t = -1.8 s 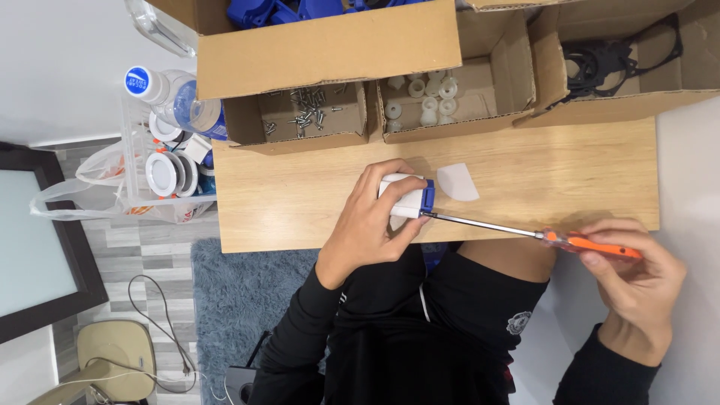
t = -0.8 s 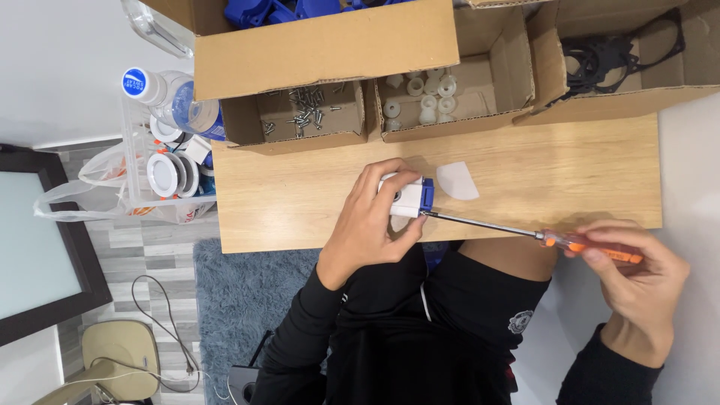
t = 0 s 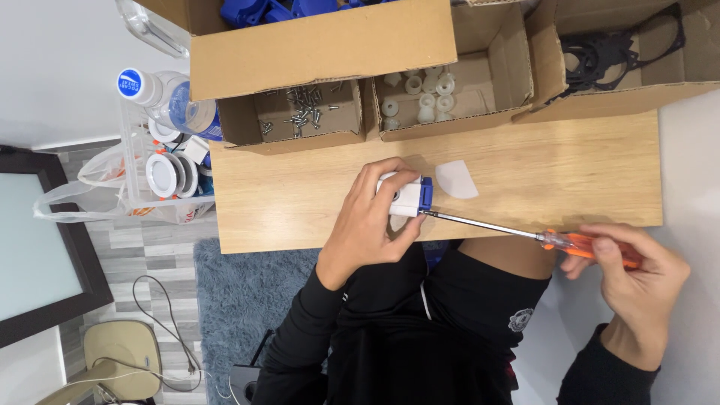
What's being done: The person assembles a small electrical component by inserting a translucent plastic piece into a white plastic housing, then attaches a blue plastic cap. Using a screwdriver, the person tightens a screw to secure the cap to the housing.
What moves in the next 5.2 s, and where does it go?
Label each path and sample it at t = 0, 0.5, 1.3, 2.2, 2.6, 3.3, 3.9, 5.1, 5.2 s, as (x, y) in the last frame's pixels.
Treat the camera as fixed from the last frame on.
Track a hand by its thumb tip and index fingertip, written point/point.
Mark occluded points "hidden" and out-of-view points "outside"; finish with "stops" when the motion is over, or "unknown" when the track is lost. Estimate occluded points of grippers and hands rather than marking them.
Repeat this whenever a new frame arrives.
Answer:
orange-handled screwdriver: (540, 237) (539, 236) (541, 237) (547, 234) (567, 233) (585, 220) (567, 227) (543, 229) (542, 228)
left hand: (419, 217)/(414, 174) (421, 217)/(414, 173) (421, 216)/(411, 172) (425, 212)/(412, 170) (426, 215)/(434, 202) (404, 190)/(386, 172) (430, 220)/(426, 185) (438, 227)/(433, 190) (438, 227)/(433, 190)
right hand: (592, 241)/(591, 227) (576, 260)/(593, 226) (584, 247)/(594, 229) (591, 258)/(608, 244) (620, 260)/(636, 245) (644, 254)/(657, 232) (642, 242)/(656, 228) (582, 257)/(610, 236) (583, 254)/(602, 227)

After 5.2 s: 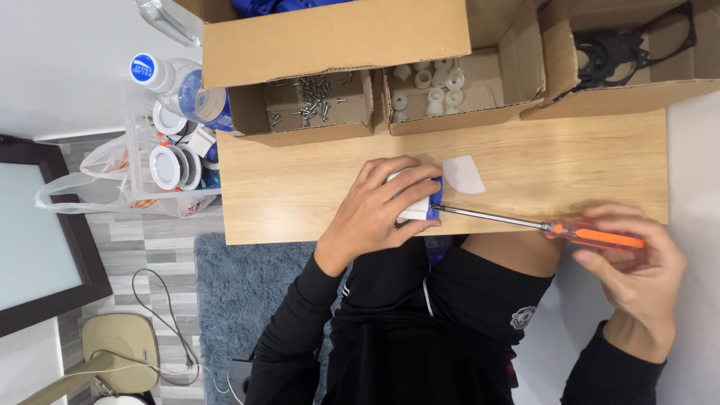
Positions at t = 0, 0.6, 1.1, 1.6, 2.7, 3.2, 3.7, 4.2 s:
left hand: (441, 222)/(437, 184) (440, 220)/(437, 185) (442, 224)/(438, 182) (432, 216)/(442, 177) stops

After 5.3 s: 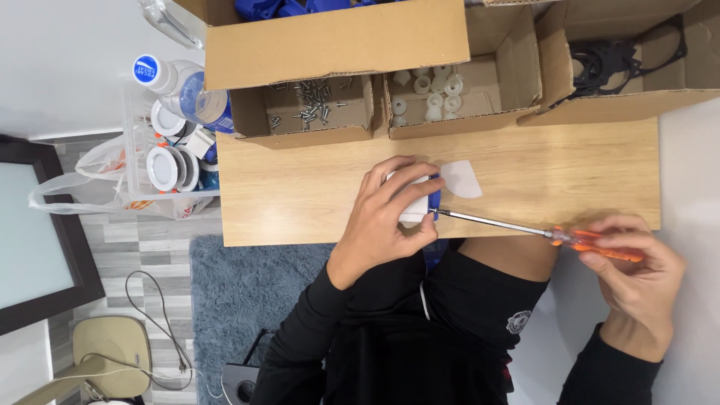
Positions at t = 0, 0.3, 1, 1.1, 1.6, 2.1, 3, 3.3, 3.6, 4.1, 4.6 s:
orange-handled screwdriver: (544, 233) (544, 234) (554, 234) (559, 236) (576, 234) (574, 216) (571, 225) (560, 228) (559, 229) (546, 232) (544, 231)
small metal screw: (433, 210) (433, 211) (433, 209) (438, 212) (361, 145) hidden hidden hidden hidden hidden hidden
left hand: (431, 218)/(441, 185) (431, 217)/(440, 185) (437, 214)/(443, 203) (439, 217)/(443, 210) (358, 150)/(352, 152) (420, 205)/(401, 165) (436, 208)/(427, 190) (436, 214)/(430, 200) (435, 214)/(436, 193) stops
right hand: (583, 260)/(600, 242) (594, 248)/(595, 232) (605, 263)/(620, 248) (610, 263)/(625, 249) (632, 261)/(643, 246) (635, 254)/(647, 233) (655, 244)/(668, 233) (641, 243)/(653, 231) (638, 241)/(651, 231) (615, 236)/(613, 234) (594, 251)/(615, 234)

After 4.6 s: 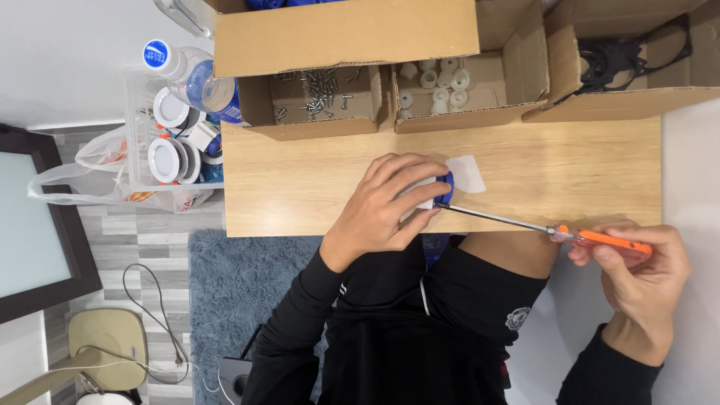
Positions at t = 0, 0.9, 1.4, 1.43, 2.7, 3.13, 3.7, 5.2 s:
right hand: (597, 251)/(618, 234) (603, 248)/(599, 224) (584, 260)/(610, 232) (582, 263)/(607, 229) (601, 235)/(601, 221) (586, 254)/(605, 220) (601, 241)/(599, 220) (597, 243)/(600, 228)

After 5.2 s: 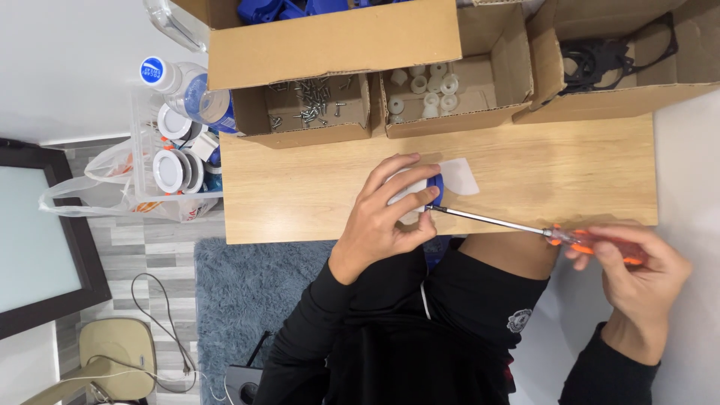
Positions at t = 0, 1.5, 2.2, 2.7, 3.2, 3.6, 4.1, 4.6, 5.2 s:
orange-handled screwdriver: (543, 232) (543, 232) (545, 233) (544, 230) (550, 233) (556, 234) (566, 228) (569, 225) (589, 217)
small metal screw: (429, 207) (428, 207) (429, 207) (430, 207) (430, 208) (434, 208) (380, 161) (301, 92) hidden
left hand: (427, 211)/(434, 196) (428, 211)/(434, 196) (427, 212)/(435, 196) (427, 213)/(435, 196) (430, 213)/(436, 197) (436, 211)/(436, 195) (419, 198)/(421, 191) (307, 103)/(294, 111) (443, 217)/(418, 161)
right hand: (595, 241)/(598, 226) (603, 240)/(597, 224) (594, 247)/(606, 228) (585, 257)/(600, 225) (589, 259)/(613, 239) (596, 260)/(621, 245) (605, 260)/(635, 243) (610, 255)/(640, 239) (654, 240)/(676, 223)

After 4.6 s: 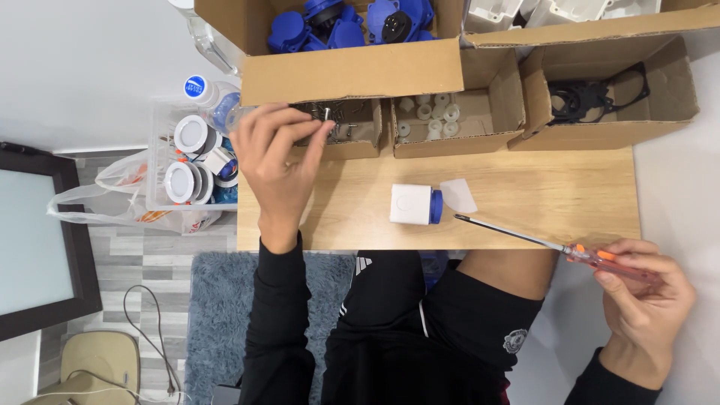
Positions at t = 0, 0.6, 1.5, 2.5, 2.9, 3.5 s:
orange-handled screwdriver: (560, 249) (579, 241) (545, 247) (535, 245) stops
left hand: (330, 124)/(319, 130) (445, 233)/(424, 181) (436, 231)/(433, 206) (436, 231)/(439, 209) stops
right hand: (598, 278)/(625, 263) (637, 264)/(656, 249) (604, 264)/(618, 249) (582, 264)/(595, 245) (581, 266)/(581, 244) (574, 272)/(588, 248)

